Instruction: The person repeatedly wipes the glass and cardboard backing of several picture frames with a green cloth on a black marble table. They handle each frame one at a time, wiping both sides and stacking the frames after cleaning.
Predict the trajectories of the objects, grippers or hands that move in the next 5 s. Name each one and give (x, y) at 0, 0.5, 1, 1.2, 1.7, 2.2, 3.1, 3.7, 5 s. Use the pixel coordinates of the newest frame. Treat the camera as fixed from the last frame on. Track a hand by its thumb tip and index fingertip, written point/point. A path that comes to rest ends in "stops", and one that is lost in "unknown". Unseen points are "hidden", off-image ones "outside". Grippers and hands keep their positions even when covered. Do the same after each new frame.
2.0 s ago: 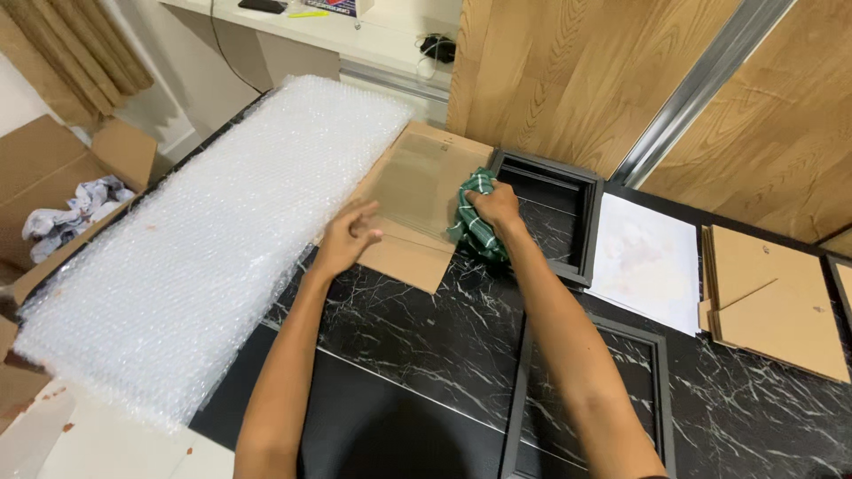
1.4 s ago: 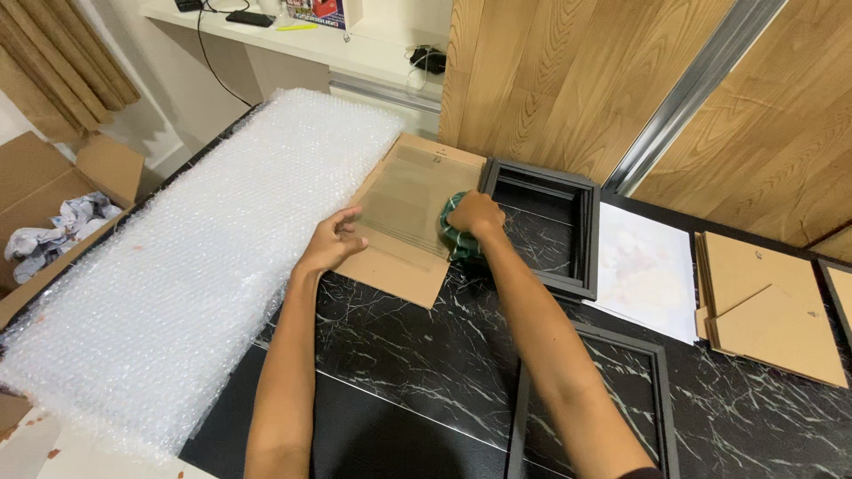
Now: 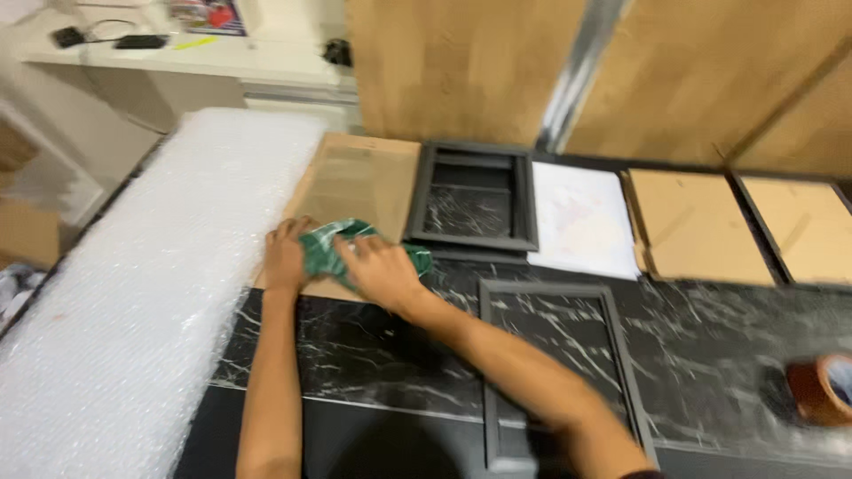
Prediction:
green plaid cloth: (343, 249) (533, 312) (598, 317) (661, 335) (773, 386) (738, 420) (730, 404) (709, 420) (564, 231)
empty dark gray picture frame: (562, 378) (562, 378) (562, 378) (562, 370) (547, 307) (572, 264) (596, 249) (615, 200) (477, 183)
left hand: (325, 262)/(317, 229) (483, 324)/(479, 299) (495, 345)/(474, 311) (496, 347)/(483, 314) (476, 325)/(456, 286) (483, 332)/(478, 299) (511, 325)/(527, 319) (570, 339)/(570, 328) (436, 222)/(413, 215)
right hand: (357, 266)/(345, 243) (502, 306)/(496, 279) (572, 302)/(567, 277) (619, 295)/(628, 283) (682, 331)/(676, 308) (683, 353)/(659, 340) (679, 341)/(702, 328) (618, 349)/(633, 337) (533, 224)/(546, 216)

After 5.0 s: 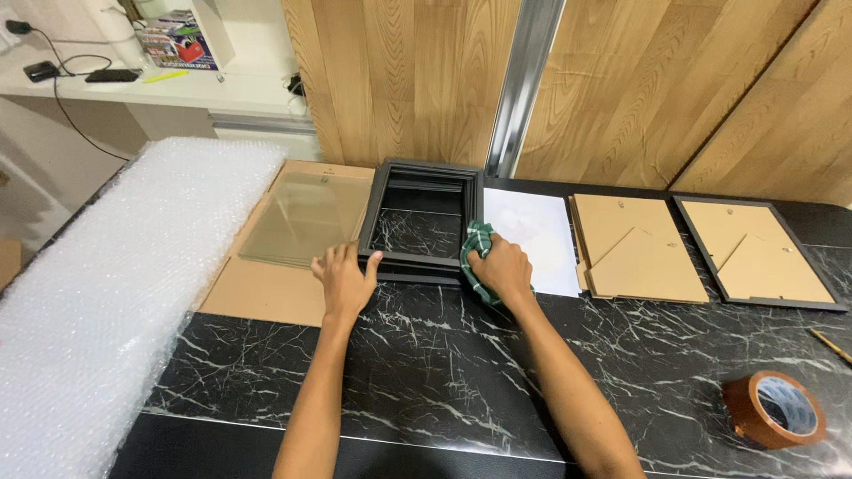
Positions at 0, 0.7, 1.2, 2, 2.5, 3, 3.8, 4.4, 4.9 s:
green plaid cloth: (479, 261) (521, 342) (625, 405) (456, 462) (737, 460) outside outside (738, 471) (730, 441)
left hand: (380, 252)/(360, 245) (394, 260)/(368, 233) (486, 386)/(479, 358) (403, 417)/(395, 390) (466, 447)/(461, 426) (457, 461)/(458, 441) outside/(319, 455) (670, 470)/(675, 440) (770, 363)/(758, 344)
right hand: (471, 253)/(487, 245) (511, 335)/(528, 317) (562, 376)/(576, 349) (433, 435)/(430, 397) (689, 422)/(708, 390) (695, 435)/(722, 416) (428, 451)/(427, 407) (728, 430)/(729, 408) (806, 395)/(799, 389)

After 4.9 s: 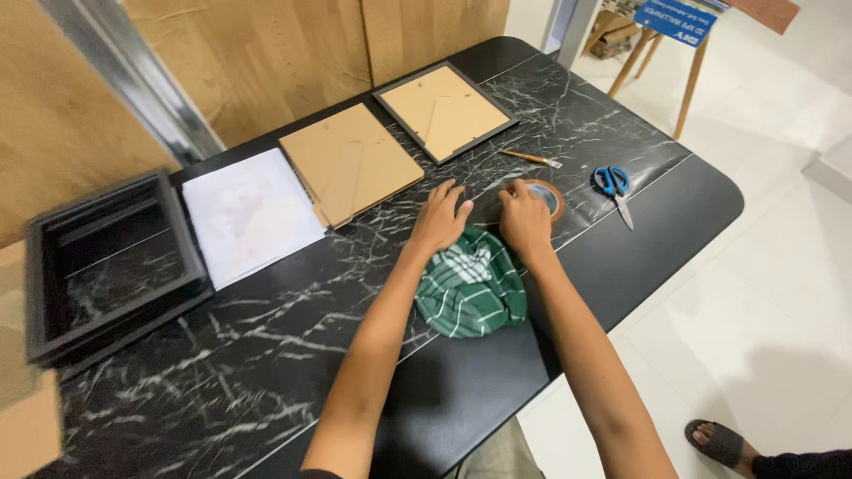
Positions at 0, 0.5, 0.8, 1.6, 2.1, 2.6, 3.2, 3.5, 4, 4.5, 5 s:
dark gray picture frame with glass: (443, 112) (443, 112) (443, 112) (474, 129) (451, 162) (332, 325) (319, 360) (317, 371) (320, 367) (317, 372) (311, 381)
brown cardboard backing with stand: (443, 112) (443, 112) (443, 112) (474, 129) (451, 162) (331, 329) (316, 367) (313, 379) (313, 379) (313, 379) (313, 368)
left hand: (469, 199)/(462, 188) (462, 190)/(455, 164) (470, 190)/(460, 170) (461, 163)/(443, 155) (394, 167)/(400, 182) (271, 372)/(270, 386) (264, 409)/(254, 409) (272, 405)/(255, 410) (276, 399)/(258, 409) (268, 402)/(251, 400) (334, 377)/(292, 368)
right hand: (502, 206)/(499, 204) (471, 165)/(473, 153) (465, 146)/(472, 131) (529, 128)/(546, 138) (529, 171)/(539, 177) (414, 337)/(431, 332) (395, 376)/(415, 371) (341, 457)/(347, 437) (347, 455)/(346, 436) (346, 460)/(350, 439) (383, 387)/(393, 349)

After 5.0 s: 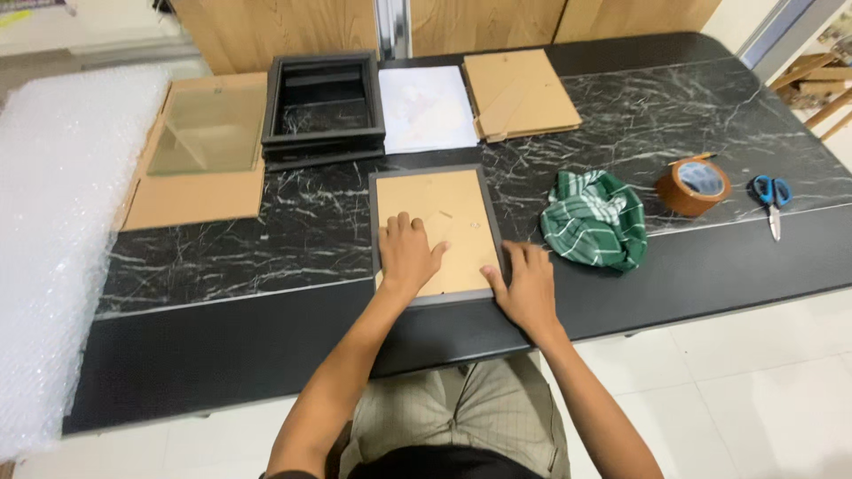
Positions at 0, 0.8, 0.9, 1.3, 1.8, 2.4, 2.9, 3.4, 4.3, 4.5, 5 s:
green plaid cloth: (594, 220) (594, 220) (594, 220) (577, 203) (506, 146) (602, 196) (462, 163) (588, 197) (586, 232) stops
brown cardboard backing with stand: (435, 232) (461, 205) (476, 190) (462, 180) (476, 222) (510, 152) (533, 168) (471, 140) (538, 101) (531, 87) (520, 93)
left hand: (445, 248)/(416, 228) (455, 222)/(432, 205) (460, 210)/(441, 195) (473, 182)/(483, 162) (468, 188)/(473, 163) (431, 172)/(363, 134) (464, 218)/(469, 192) (419, 185)/(411, 172) (477, 160)/(471, 152) (496, 175)/(495, 166) (499, 160)/(497, 152)
right hand: (486, 267)/(504, 242) (512, 255)/(505, 238) (563, 250)/(514, 227) (578, 231)/(599, 198) (511, 197)/(527, 144) (578, 204)/(594, 185) (473, 202)/(463, 160) (596, 217)/(620, 184) (564, 141)/(571, 138) (549, 123)/(556, 121) (533, 122)/(541, 130)

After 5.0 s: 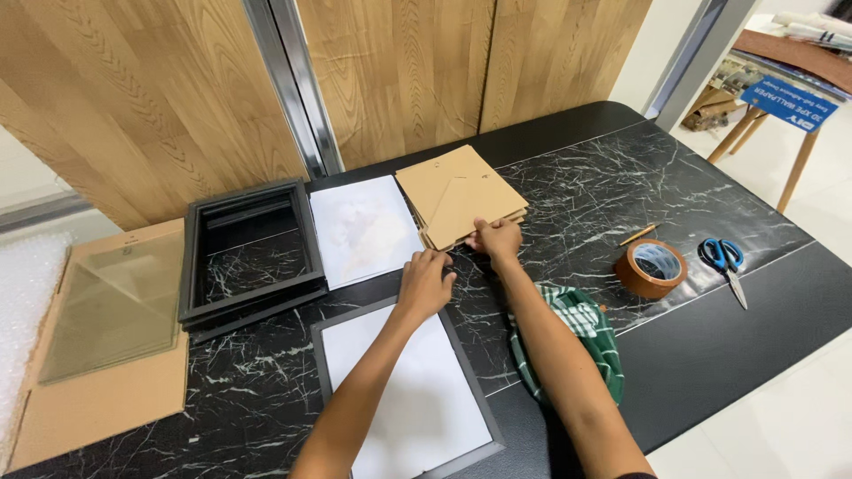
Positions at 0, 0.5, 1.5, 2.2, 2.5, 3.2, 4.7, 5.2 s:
green plaid cloth: (572, 341) (572, 341) (572, 341) (572, 341) (556, 339) (398, 407) (509, 354) (509, 354)
brown cardboard backing with stand: (461, 194) (448, 210) stops
white paper sheet: (406, 392) (406, 392) (393, 393) (392, 375) (394, 378) (398, 375) (450, 319) (435, 335)
left hand: (454, 275)/(451, 265) (429, 290)/(426, 279) (382, 403)/(346, 360) (351, 383)/(319, 346) (349, 393)/(327, 352) (361, 397)/(340, 344) (410, 421)/(410, 367) (415, 391)/(434, 364)
right hand: (480, 219)/(489, 223) (494, 238)/(505, 246) (430, 415)/(435, 355) (452, 359)/(467, 323) (517, 362)/(548, 326) (410, 427)/(393, 395) (458, 350)/(446, 340) (476, 390)/(476, 342)

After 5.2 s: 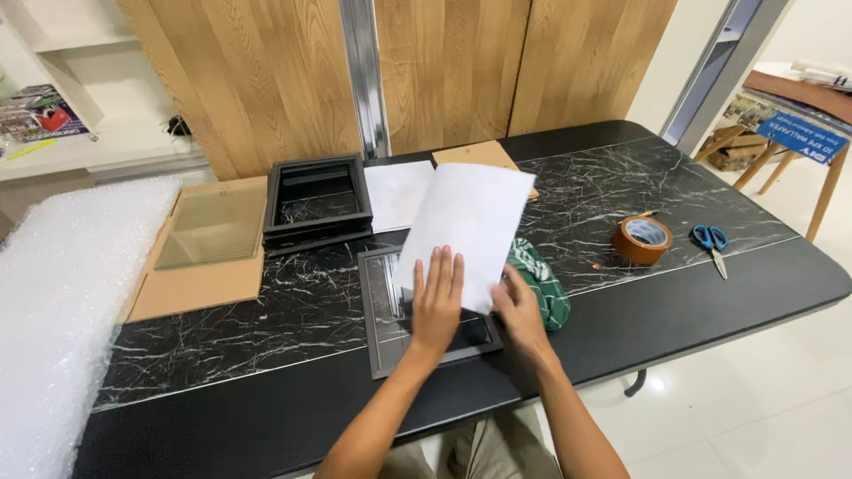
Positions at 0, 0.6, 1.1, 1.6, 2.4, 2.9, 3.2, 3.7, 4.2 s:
green plaid cloth: (539, 282) (539, 282) (539, 282) (539, 282) (444, 288) (424, 297) (442, 310) (534, 272) (534, 272)
dark gray picture frame with glass: (427, 303) (427, 303) (427, 303) (427, 303) (427, 303) (427, 303) (427, 303) (436, 305) (439, 291)
white paper sheet: (465, 232) (423, 182) (402, 184) (405, 189) stops
left hand: (445, 280)/(461, 254) (418, 200)/(423, 186) (411, 225)/(415, 216) (407, 227)/(409, 217) (375, 295)/(358, 285) (377, 296)/(369, 284) (375, 296)/(367, 284) (383, 298)/(372, 284) (384, 281)/(369, 261)
right hand: (492, 283)/(495, 259) (462, 187)/(460, 172) (440, 238)/(438, 223) (463, 255)/(463, 240) (433, 284)/(431, 252) (414, 301)/(400, 284) (449, 309)/(428, 297) (467, 279)/(487, 276) (483, 264)/(490, 257)

